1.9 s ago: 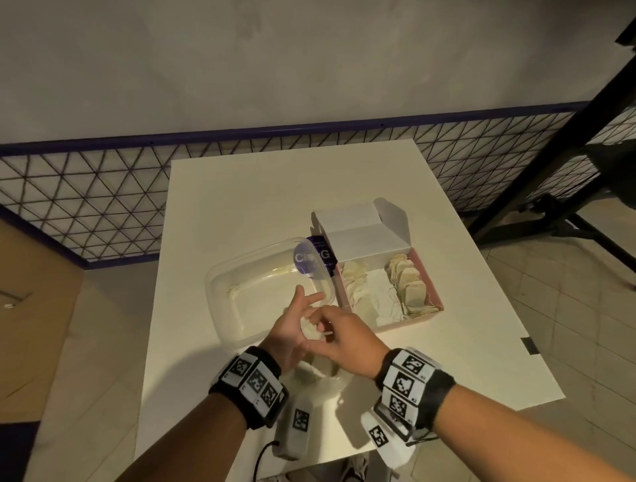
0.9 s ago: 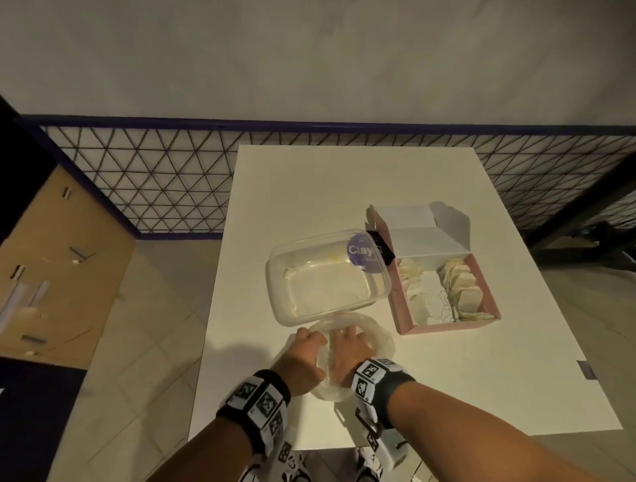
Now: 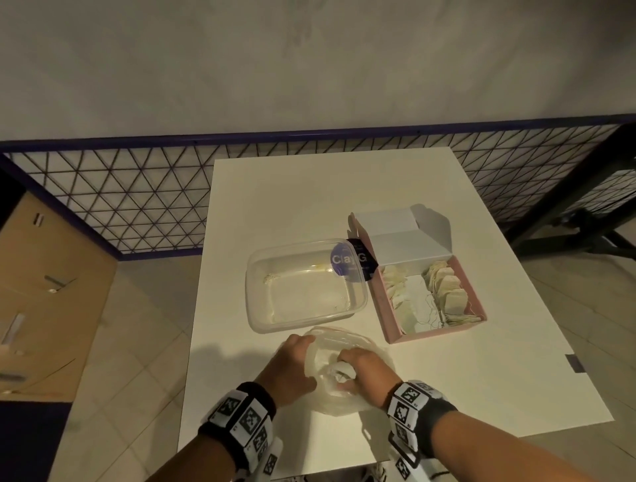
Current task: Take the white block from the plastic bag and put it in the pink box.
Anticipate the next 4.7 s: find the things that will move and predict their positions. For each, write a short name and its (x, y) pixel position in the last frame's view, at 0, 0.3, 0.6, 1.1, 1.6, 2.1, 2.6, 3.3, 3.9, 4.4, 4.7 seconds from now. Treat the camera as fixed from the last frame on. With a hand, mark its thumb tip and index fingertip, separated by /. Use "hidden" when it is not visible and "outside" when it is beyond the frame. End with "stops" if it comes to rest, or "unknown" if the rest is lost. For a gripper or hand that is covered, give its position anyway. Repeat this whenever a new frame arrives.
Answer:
clear plastic bag: (343, 370) (348, 370) (362, 394) stops
bunch of white sachets: (343, 373) (364, 355) (383, 309) (375, 326) (398, 315) (405, 316) (411, 284) (388, 297) (416, 302) (344, 326) (352, 332)
left hand: (319, 378)/(313, 334) (330, 371)/(326, 336) (323, 308)/(329, 316) (356, 323)/(365, 325) (330, 346)/(345, 336) (295, 338)/(309, 330) (326, 320)/(338, 313) (347, 326)/(356, 316) (290, 327)/(299, 322) (323, 295)/(369, 309) (351, 325)/(362, 315)
right hand: (338, 381)/(338, 369) (349, 364)/(350, 347) (357, 325)/(360, 307) (355, 344)/(353, 323) (376, 335)/(373, 310) (381, 332)/(382, 306) (383, 310)/(378, 281) (367, 307)/(367, 291) (389, 316)/(388, 294) (341, 340)/(344, 310) (336, 370)/(366, 277)

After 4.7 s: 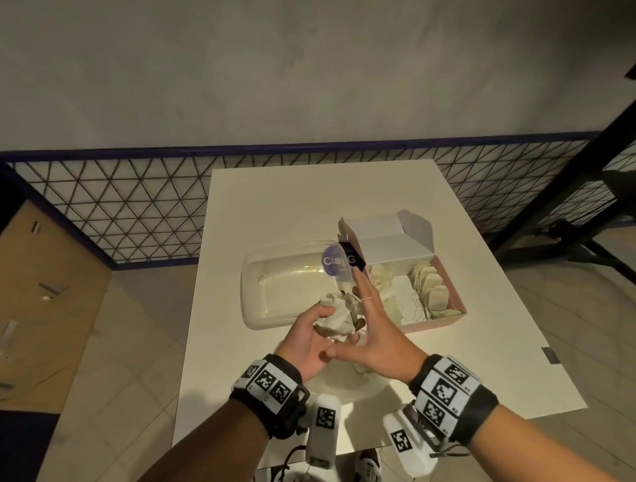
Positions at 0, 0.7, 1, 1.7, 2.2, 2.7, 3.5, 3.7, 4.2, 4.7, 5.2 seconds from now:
bunch of white sachets: (339, 316) (339, 315) (336, 322) (346, 327) (346, 310) (349, 305) (337, 328) (345, 324) (337, 322) (339, 326) (340, 317)
white sachet block: hidden hidden hidden hidden hidden hidden (381, 286) (375, 309) (370, 310) (372, 311) (419, 306)
left hand: (338, 311)/(349, 303) (336, 319)/(350, 301) (332, 323)/(346, 307) (347, 325)/(360, 309) (341, 309)/(349, 295) (339, 301)/(349, 287) (338, 326)/(347, 306) (347, 327)/(354, 311) (335, 309)/(349, 303) (339, 316)/(352, 307) (341, 312)/(353, 305)
right hand: (324, 348)/(351, 266) (380, 291)/(381, 296) (382, 297)/(388, 298) (366, 303)/(365, 310) (387, 303)/(387, 312) (380, 301)/(382, 301) (387, 292)/(388, 292) (376, 308)/(377, 309) (372, 311)/(374, 308) (376, 312)/(379, 310) (425, 303)/(424, 305)

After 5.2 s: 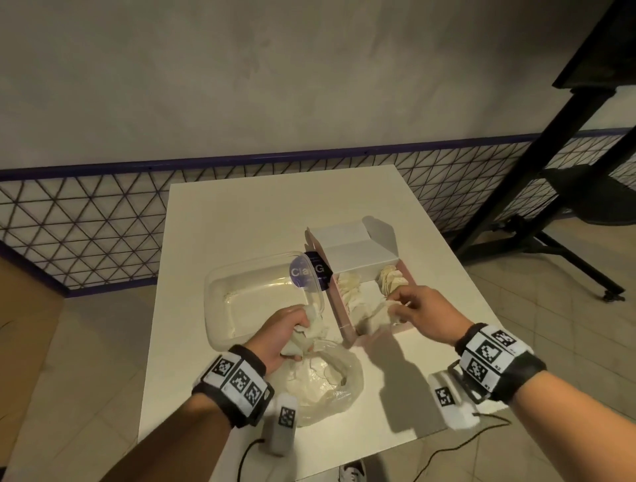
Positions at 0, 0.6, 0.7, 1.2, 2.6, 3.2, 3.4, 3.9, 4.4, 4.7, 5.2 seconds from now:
bunch of white sachets: (306, 332) (336, 318) (342, 318) (346, 312) (326, 313) (314, 341) (322, 339) (323, 336) (327, 331) stops
white sachet block: (382, 315) (410, 301) (411, 301) (411, 301) (411, 309) stops
left hand: (307, 326)/(319, 318) (335, 310)/(342, 309) (344, 310)/(348, 310) (346, 305)/(353, 303) (329, 311)/(331, 303) (321, 345)/(322, 320) (328, 348)/(326, 318) (326, 342)/(317, 322) (316, 339)/(317, 325) (316, 341)/(322, 328) (319, 335)/(326, 320)
right hand: (390, 310)/(389, 312) (420, 295)/(411, 293) (422, 296)/(411, 296) (417, 298)/(402, 287) (330, 319)/(345, 322) (368, 312)/(377, 313) (361, 323)/(359, 320) (332, 343)/(332, 335) (346, 324)/(355, 329) (349, 323)/(349, 326) (342, 329)/(341, 329)

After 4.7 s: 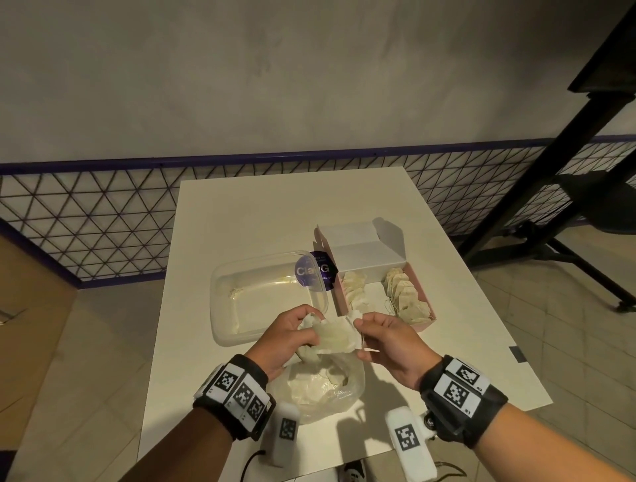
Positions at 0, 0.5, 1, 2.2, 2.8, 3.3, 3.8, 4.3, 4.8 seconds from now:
bunch of white sachets: (331, 335) (331, 331) (332, 327) (331, 328) (338, 328) (323, 339) (328, 339) (329, 330) (336, 374)
left hand: (318, 340)/(324, 326) (321, 334)/(329, 319) (327, 332)/(333, 316) (338, 334)/(334, 321) (330, 323)/(325, 316) (326, 316)/(307, 320) (329, 334)/(332, 333) (301, 337)/(309, 318) (302, 331)/(303, 317)
right hand: (352, 323)/(352, 326) (345, 329)/(343, 329) (345, 318)/(340, 318) (337, 321)/(333, 310) (357, 310)/(360, 309) (326, 334)/(324, 320) (335, 336)/(335, 322) (341, 341)/(347, 329) (346, 359)/(328, 361)

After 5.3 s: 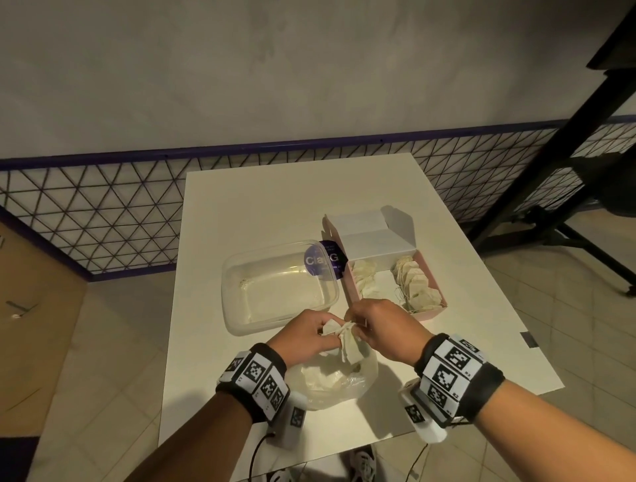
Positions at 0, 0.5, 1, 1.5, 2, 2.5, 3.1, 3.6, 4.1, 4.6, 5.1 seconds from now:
bunch of white sachets: (344, 340) (371, 338) (382, 348) (365, 308) (396, 286) (378, 304) (370, 310) (375, 310) stops
left hand: (344, 341)/(352, 331) (334, 331)/(337, 304) (315, 287)/(319, 285) (367, 287)/(369, 287) (363, 282)/(365, 288) (373, 334)/(368, 322) (374, 345)/(367, 323) (320, 298)/(320, 306) (287, 376)/(299, 344) (293, 371)/(309, 338) (298, 372)/(316, 336)
right hand: (357, 325)/(347, 321) (385, 323)/(378, 325) (392, 334)/(379, 336) (376, 296)/(367, 277) (411, 276)/(403, 274) (386, 293)/(377, 294) (373, 323)/(365, 303) (365, 311)/(358, 303) (340, 364)/(336, 347) (345, 364)/(345, 347) (350, 357)/(352, 354)

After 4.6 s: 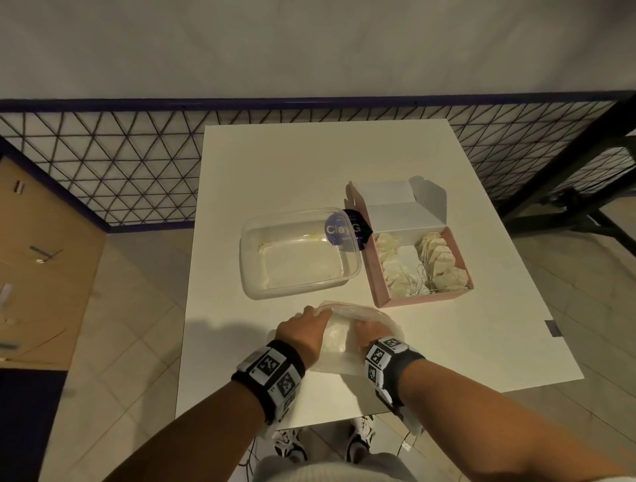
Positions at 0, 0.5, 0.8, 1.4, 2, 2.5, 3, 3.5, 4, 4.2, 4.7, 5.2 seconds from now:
white sachet block: hidden hidden hidden (366, 289) (364, 294) (401, 268) (395, 284) (425, 272) (453, 268) (460, 272) (457, 272) (437, 278)
white sachet block: hidden hidden hidden hidden (349, 286) (344, 296) (368, 300) (347, 290) (382, 289) (390, 286) (394, 287) (388, 289)
left hand: (311, 340)/(328, 308) (316, 340)/(336, 307) (311, 333)/(328, 299) (336, 274)/(340, 271) (363, 282)/(366, 278) (357, 296)/(356, 267) (364, 289)/(368, 270) (347, 275)/(361, 276) (378, 277)/(390, 276) (382, 277)/(398, 275) stops
right hand: (361, 335)/(362, 319) (367, 329)/(368, 326) (361, 333)/(349, 323) (359, 309)/(361, 277) (373, 287)/(372, 281) (405, 274)/(410, 275) (402, 288)/(396, 282) (437, 273)/(435, 276) (465, 261)/(463, 263) (470, 267)/(467, 269) (476, 277)/(461, 258) (451, 277)/(441, 268)

